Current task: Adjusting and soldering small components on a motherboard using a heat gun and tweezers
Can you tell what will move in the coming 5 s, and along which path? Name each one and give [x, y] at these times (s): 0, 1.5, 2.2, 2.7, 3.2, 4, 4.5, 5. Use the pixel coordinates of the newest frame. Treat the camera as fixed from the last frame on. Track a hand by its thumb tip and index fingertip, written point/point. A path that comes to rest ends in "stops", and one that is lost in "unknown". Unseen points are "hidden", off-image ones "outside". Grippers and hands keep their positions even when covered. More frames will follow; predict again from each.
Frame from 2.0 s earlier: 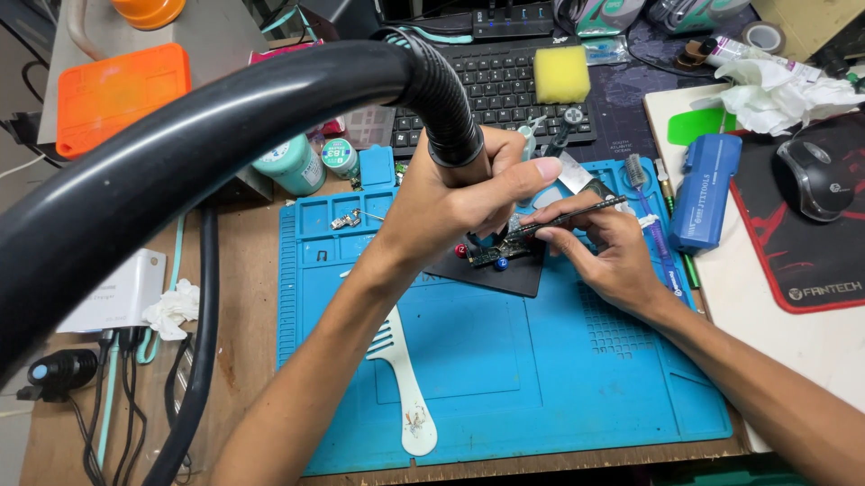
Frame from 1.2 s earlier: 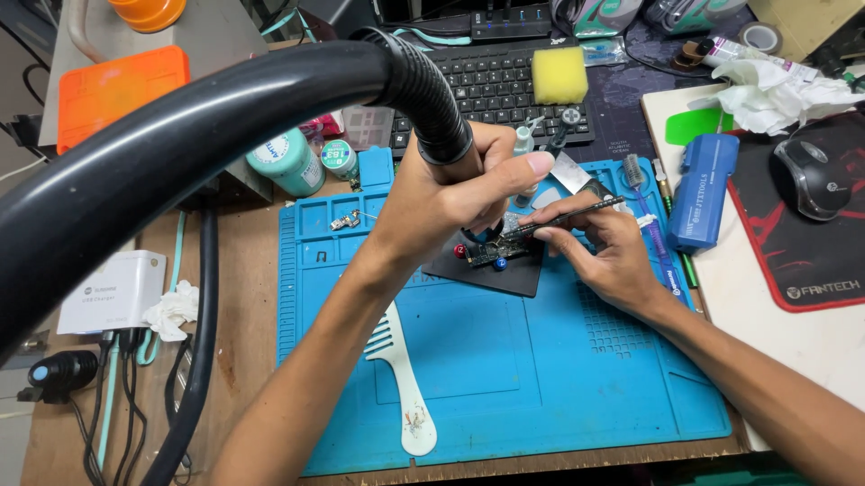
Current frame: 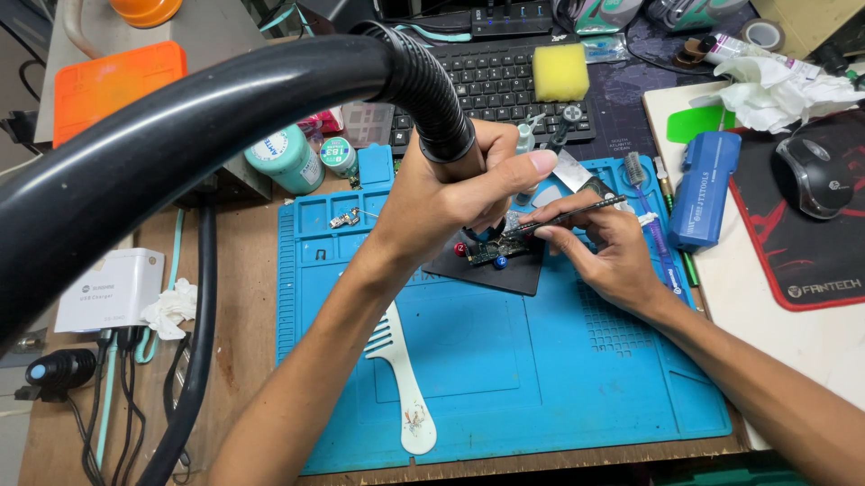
black hot air gun with hose: [454, 155] [200, 133] [223, 135] [231, 136] [383, 131] [436, 151] stops
black tweezers: [558, 219] [405, 220] [407, 221] [452, 204] [582, 189] [562, 215] stops
left hand: [554, 162]/[472, 195] [286, 151]/[237, 166] [312, 155]/[254, 163] [327, 163]/[261, 163] [480, 164]/[400, 168] [538, 164]/[451, 190] stops
right hand: [540, 229]/[531, 219] [386, 237]/[385, 229] [386, 235]/[388, 229] [435, 218]/[426, 204] [568, 196]/[569, 188] [543, 225]/[533, 217] stops

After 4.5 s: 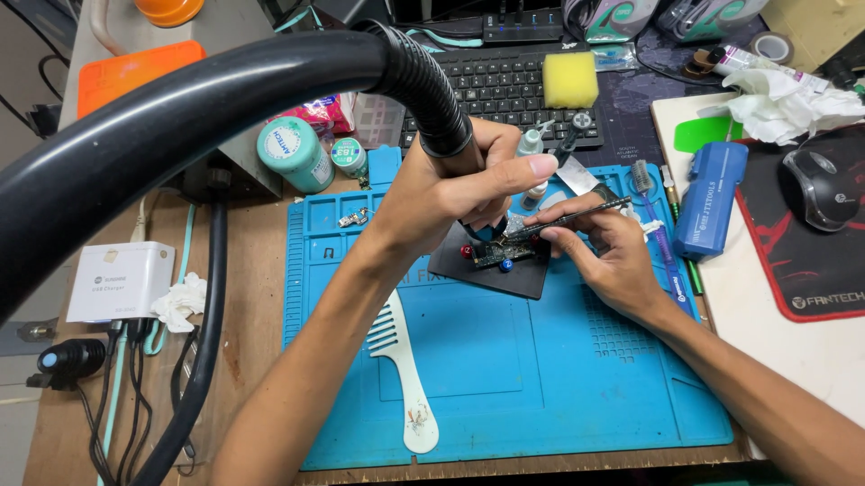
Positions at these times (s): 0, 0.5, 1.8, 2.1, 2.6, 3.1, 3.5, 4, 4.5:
black hot air gun with hose: [456, 154] [454, 151] [457, 152] [452, 151] [455, 153] [456, 155] [438, 144] [293, 152] [198, 147]
black tweezers: [564, 220] [563, 220] [561, 222] [561, 223] [561, 223] [563, 223] [564, 222] [510, 221] [413, 218]
left hand: [552, 167]/[468, 191] [553, 165]/[468, 191] [555, 170]/[469, 196] [551, 167]/[465, 191] [554, 168]/[469, 193] [554, 170]/[469, 191] [543, 165]/[452, 186] [395, 203]/[323, 211] [288, 188]/[239, 197]
right hand: [546, 228]/[538, 223] [547, 228]/[538, 223] [546, 230]/[537, 225] [546, 230]/[535, 225] [546, 229]/[536, 225] [546, 229]/[538, 225] [548, 229]/[538, 225] [487, 233]/[482, 223] [397, 235]/[393, 226]

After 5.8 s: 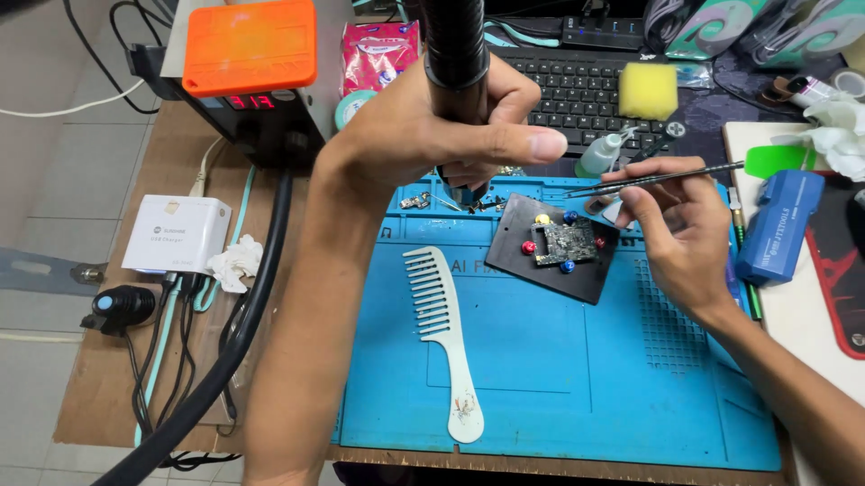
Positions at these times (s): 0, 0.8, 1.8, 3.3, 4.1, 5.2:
black hot air gun with hose: [459, 94] [582, 146] stops
black tweezers: [654, 180] [647, 222] [633, 227] stops
left hand: [564, 157]/[468, 141] [682, 172]/[590, 190] stops
right hand: [628, 186]/[636, 177] [626, 231]/[619, 222] [614, 233]/[607, 227] stops

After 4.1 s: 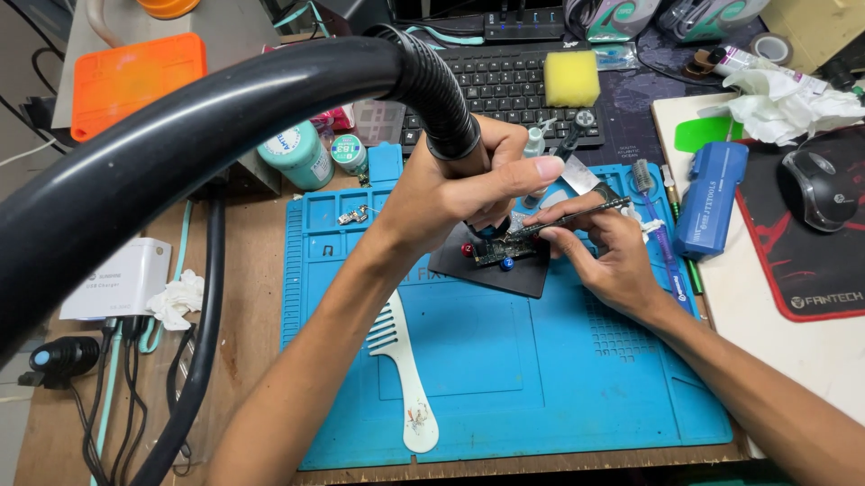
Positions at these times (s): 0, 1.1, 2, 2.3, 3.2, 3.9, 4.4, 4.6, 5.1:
black hot air gun with hose: [461, 157] [460, 156] [397, 143] [370, 133] [187, 139] [218, 130] [327, 217] [393, 212] [426, 202]
black tweezers: [564, 220] [565, 220] [571, 215] [568, 213] [408, 223] [416, 218] [595, 190] [579, 209] [579, 216]
left hand: [559, 168]/[475, 193] [557, 168]/[475, 195] [501, 192]/[415, 182] [480, 173]/[392, 171] [269, 184]/[232, 185] [312, 172]/[259, 173] [407, 167]/[370, 245] [473, 157]/[444, 236] [501, 154]/[469, 232]
right hand: [546, 228]/[538, 223] [547, 229]/[538, 223] [552, 223]/[546, 217] [552, 219]/[550, 213] [388, 237]/[391, 235] [400, 233]/[399, 228] [574, 198]/[572, 188] [559, 216]/[554, 206] [554, 223]/[548, 214]

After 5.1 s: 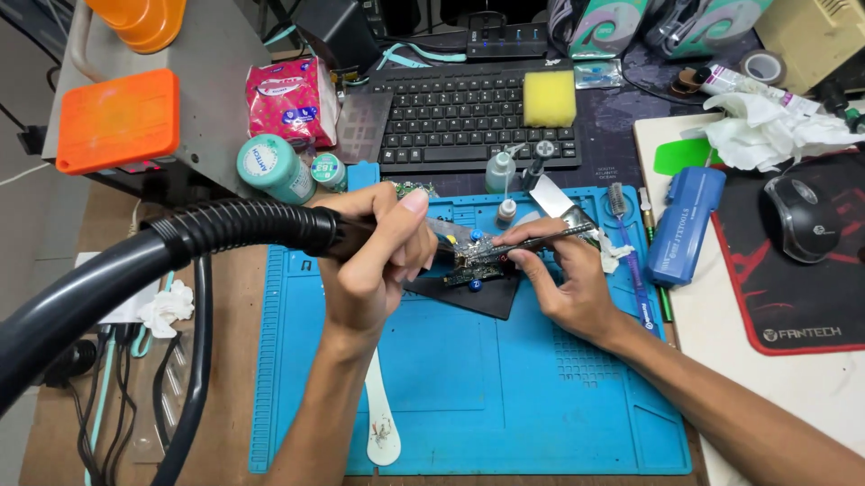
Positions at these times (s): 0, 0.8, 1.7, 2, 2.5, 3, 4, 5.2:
black hot air gun with hose: [354, 239] [344, 246] [340, 249] [341, 252] [343, 249] [339, 252] [334, 256] [336, 259]
left hand: [427, 193]/[399, 266] [406, 207]/[382, 273] [403, 207]/[379, 274] [404, 211]/[380, 278] [409, 212]/[383, 279] [405, 212]/[381, 279] stops

